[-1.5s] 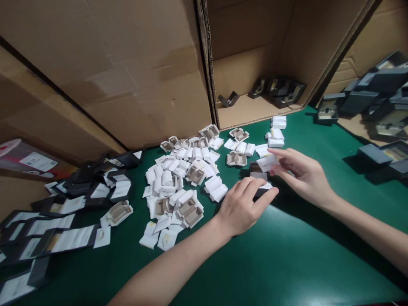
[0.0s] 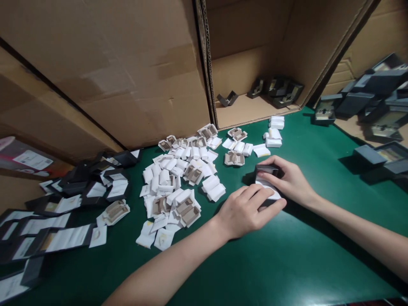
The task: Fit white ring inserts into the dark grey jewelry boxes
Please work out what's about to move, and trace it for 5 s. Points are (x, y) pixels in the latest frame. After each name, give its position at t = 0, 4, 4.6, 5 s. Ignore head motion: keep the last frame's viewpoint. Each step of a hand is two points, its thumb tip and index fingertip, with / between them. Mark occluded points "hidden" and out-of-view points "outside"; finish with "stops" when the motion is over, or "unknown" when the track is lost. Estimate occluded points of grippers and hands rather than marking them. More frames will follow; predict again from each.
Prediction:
dark grey jewelry box: (269, 184) (98, 185) stops
dark grey jewelry box: (370, 159) (370, 159) (323, 146) (294, 139)
left hand: (271, 206)/(283, 202) (309, 237)/(327, 204) (210, 190)/(213, 179) (213, 181)/(220, 171)
right hand: (260, 173)/(258, 168) (277, 186)/(263, 181) (341, 151)/(329, 145) (294, 160)/(284, 162)

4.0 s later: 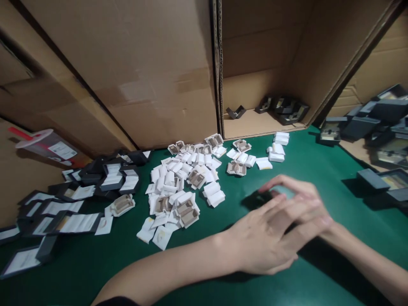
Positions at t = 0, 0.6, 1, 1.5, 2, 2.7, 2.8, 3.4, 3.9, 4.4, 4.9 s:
dark grey jewelry box: (373, 183) (320, 164) (293, 155) (282, 163) (266, 169) (268, 167) (268, 167) (268, 167) (268, 167) (268, 167) (266, 175)
white ring insert: (214, 195) (216, 194) (218, 189) (230, 184) (241, 173) (256, 193) (258, 194) (262, 196) (267, 197) (283, 174) (273, 182)
left hand: (301, 251)/(320, 220) (211, 194)/(215, 184) (215, 186)/(223, 178) (226, 181)/(234, 170) (242, 176)/(242, 168) (259, 194)/(255, 190) (259, 195)/(256, 185) (259, 195)/(262, 189) (264, 198)/(269, 193) (253, 200)/(264, 197) (252, 201)/(263, 190)
right hand: (276, 199)/(263, 193) (346, 172)/(335, 164) (294, 175)/(285, 176) (287, 179)/(276, 183) (276, 192)/(266, 197) (263, 202)/(261, 187) (263, 203)/(262, 186) (263, 210)/(263, 190) (266, 209)/(265, 193) (284, 182)/(279, 171) (277, 189)/(268, 178)

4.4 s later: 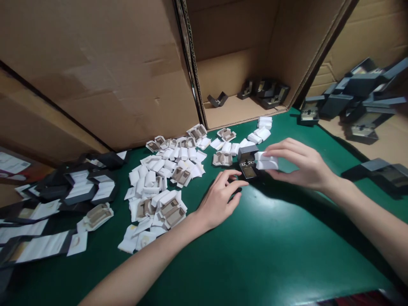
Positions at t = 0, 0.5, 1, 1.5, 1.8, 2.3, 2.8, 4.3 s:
dark grey jewelry box: (248, 162) (249, 164) (248, 170) (248, 172) (248, 172) (236, 171) (237, 172) (246, 178)
white ring insert: (266, 161) (257, 172) (272, 147) (273, 149) stops
flat white hinge liner: (247, 144) (247, 144) (247, 144) (247, 144) (246, 146) (253, 156) (256, 159) (249, 177)
left hand: (239, 191)/(250, 186) (239, 192)/(249, 180) (236, 193)/(244, 183) (238, 197)/(250, 186) (240, 199)/(252, 190) (239, 196)/(248, 190) (239, 195)/(248, 191) (245, 199)/(257, 193)
right hand: (268, 169)/(263, 159) (263, 177)/(252, 167) (279, 150)/(275, 143) (275, 152)/(271, 145) (258, 162)/(250, 158) (264, 165)/(257, 165) (262, 164)/(258, 167) (256, 175)/(259, 170)

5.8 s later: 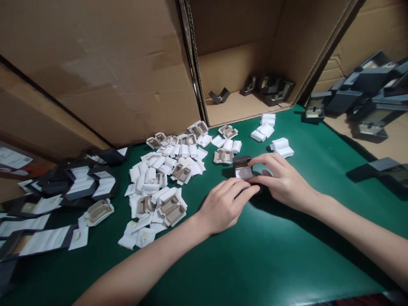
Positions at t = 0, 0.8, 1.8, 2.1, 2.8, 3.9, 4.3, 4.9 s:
white ring insert: (282, 148) (282, 148) (278, 152) (274, 154) (265, 164) (248, 178) (241, 181) (235, 185)
flat white hinge liner: (244, 173) (241, 173) (236, 169) (237, 168) (239, 172) hidden hidden hidden
left hand: (241, 198)/(258, 189) (243, 201)/(259, 192) (232, 192)/(250, 186) (233, 191)/(249, 185) (233, 190)/(247, 185) (236, 194)/(243, 199) (239, 186)/(239, 180) (244, 191)/(243, 177)
right hand: (262, 175)/(253, 183) (259, 179)/(243, 179) (280, 151)/(277, 149) (275, 162)/(269, 152) (265, 170)/(262, 163) (253, 184)/(243, 176) (254, 185)/(239, 176) (252, 184)/(245, 183)

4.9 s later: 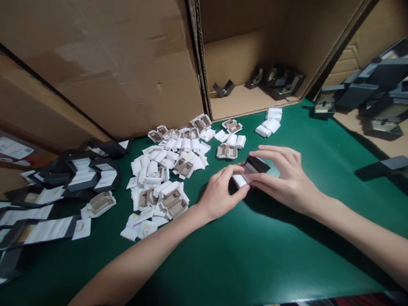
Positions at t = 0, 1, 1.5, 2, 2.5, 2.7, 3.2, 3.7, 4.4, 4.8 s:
dark grey jewelry box: (250, 173) (251, 171) (250, 173) (253, 168) (253, 168) (253, 167) (248, 164) (239, 169) (234, 168) (238, 171)
white ring insert: (240, 180) (242, 180) (245, 181) (253, 179) (251, 181) (249, 178) (251, 176) (241, 175) (236, 173) (242, 176)
left hand: (247, 187)/(247, 173) (246, 183)/(245, 188) (242, 184)/(245, 180) (248, 188)/(250, 186) (246, 186)/(249, 185) (246, 186)/(250, 183) (244, 191)/(249, 178) (237, 190)/(238, 184) (234, 186)/(238, 172) (238, 187)/(243, 174)
right hand: (256, 180)/(249, 179) (257, 181)/(255, 183) (258, 180)/(256, 182) (257, 176)/(252, 171) (256, 175)/(255, 175) (256, 177)/(256, 177) (259, 176)/(249, 168) (255, 151)/(250, 143) (269, 128)/(259, 127) (273, 123)/(267, 121)

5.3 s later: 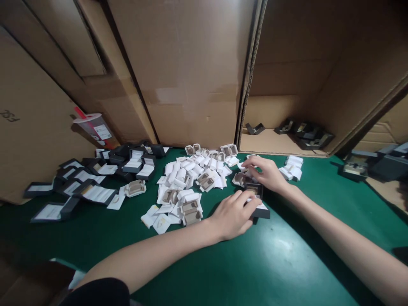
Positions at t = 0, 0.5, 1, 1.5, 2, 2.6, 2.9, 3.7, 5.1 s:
dark grey jewelry box: (256, 201) (259, 209) (259, 209) (259, 209) (261, 212) (261, 211) (260, 208) stops
white ring insert: (259, 206) (261, 212) (262, 212) (262, 213) (265, 214) (264, 214) (264, 212) (262, 212) hidden
white lid liner: hidden hidden hidden hidden hidden (228, 168) (244, 162) (251, 163) (250, 178)
white ring insert with brown underside: (229, 150) (229, 150) (229, 150) (245, 168) hidden hidden hidden hidden hidden
left hand: (249, 218)/(260, 206) (252, 222)/(261, 209) (252, 225)/(261, 209) (253, 225)/(261, 209) (255, 227)/(262, 210) (254, 228)/(263, 210) (252, 225)/(261, 208) (250, 224)/(259, 209) (255, 224)/(265, 213)
right hand: (249, 166)/(242, 169) (223, 167)/(222, 164) (230, 167)/(218, 161) (241, 156)/(238, 159) (223, 168)/(211, 172) (224, 168)/(228, 167) (243, 162)/(240, 155) (249, 168)/(246, 167) (253, 178)/(243, 173)

